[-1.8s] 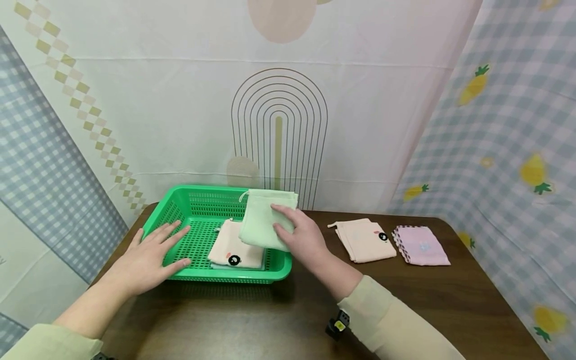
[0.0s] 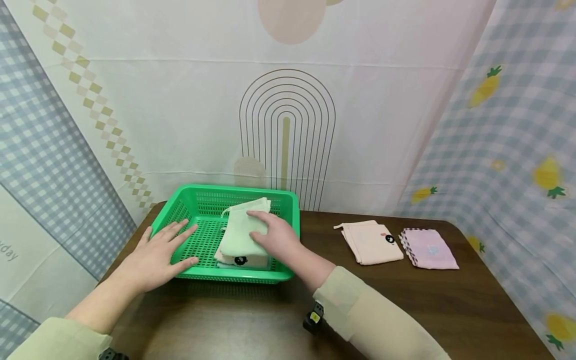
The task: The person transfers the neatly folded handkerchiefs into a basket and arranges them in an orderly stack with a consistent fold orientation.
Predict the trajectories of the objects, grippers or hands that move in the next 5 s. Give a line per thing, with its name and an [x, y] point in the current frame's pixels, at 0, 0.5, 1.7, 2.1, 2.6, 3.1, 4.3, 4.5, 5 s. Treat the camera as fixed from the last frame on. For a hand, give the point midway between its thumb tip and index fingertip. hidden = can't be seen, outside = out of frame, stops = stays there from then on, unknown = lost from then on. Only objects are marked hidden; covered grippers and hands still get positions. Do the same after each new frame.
light green folded handkerchief: [246, 229] [242, 231] [241, 239] [244, 241] stops
right hand: [251, 222] [246, 223] [254, 234] [256, 229] [251, 222] [249, 218] [266, 227] [271, 229] [285, 233]

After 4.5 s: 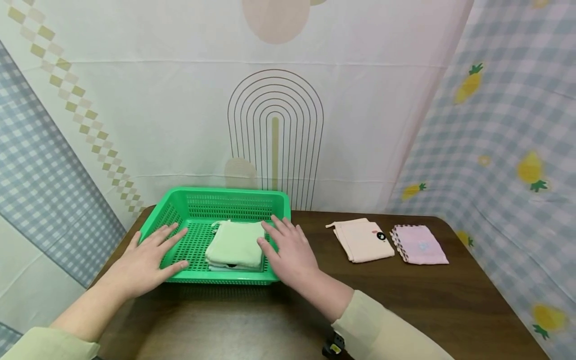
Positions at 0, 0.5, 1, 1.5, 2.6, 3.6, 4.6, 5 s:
right hand: [262, 230] [277, 233] unknown

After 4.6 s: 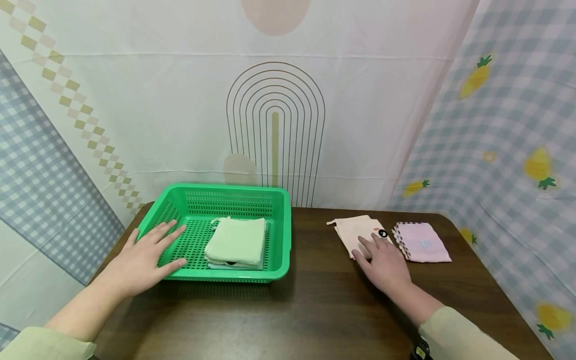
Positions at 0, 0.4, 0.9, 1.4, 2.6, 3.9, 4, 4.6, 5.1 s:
right hand: [358, 244] [360, 240] [362, 234] [363, 231] [359, 228] [372, 228] [373, 228] [371, 238] [369, 236]

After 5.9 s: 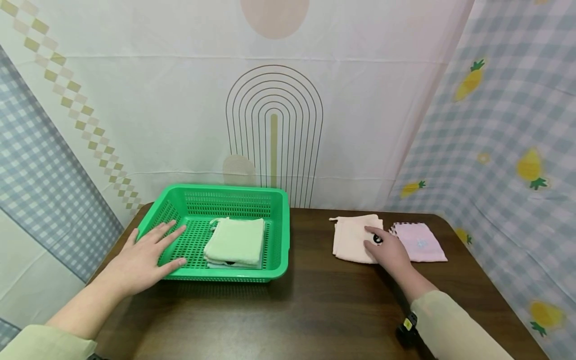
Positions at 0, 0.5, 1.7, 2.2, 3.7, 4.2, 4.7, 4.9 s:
cream folded handkerchief with black patch: [358, 239] [357, 236] [352, 229] [348, 223] [326, 208] [312, 209] [295, 209] [288, 210]
right hand: [366, 233] [364, 232] [359, 224] [355, 217] [335, 205] [322, 206] [304, 207] [298, 208]

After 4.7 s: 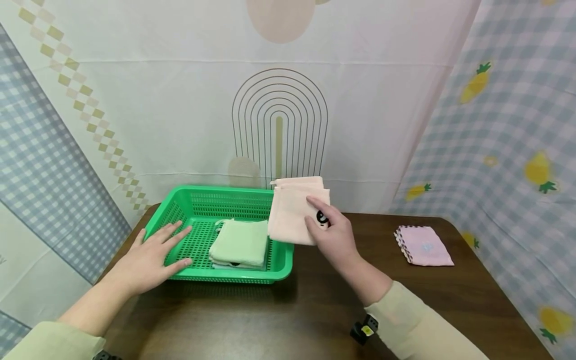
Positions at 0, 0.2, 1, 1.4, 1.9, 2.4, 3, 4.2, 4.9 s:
cream folded handkerchief with black patch: [299, 211] [292, 212] [268, 220] [261, 221] [250, 221] [240, 223] [235, 227] [238, 233] [239, 235]
right hand: [308, 209] [302, 210] [277, 215] [269, 213] [257, 211] [246, 212] [240, 215] [250, 228] [246, 223]

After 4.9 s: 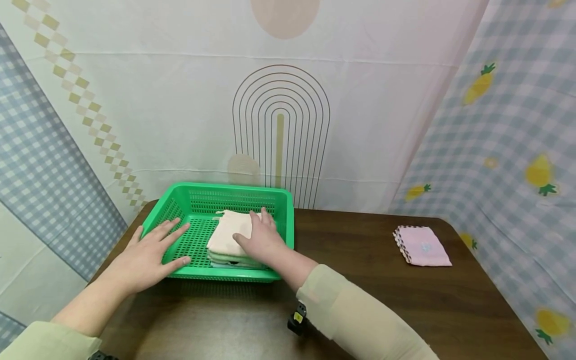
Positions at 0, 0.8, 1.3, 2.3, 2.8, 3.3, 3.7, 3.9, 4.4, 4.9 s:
right hand: [245, 221] [246, 221] [257, 223] [282, 229] unknown

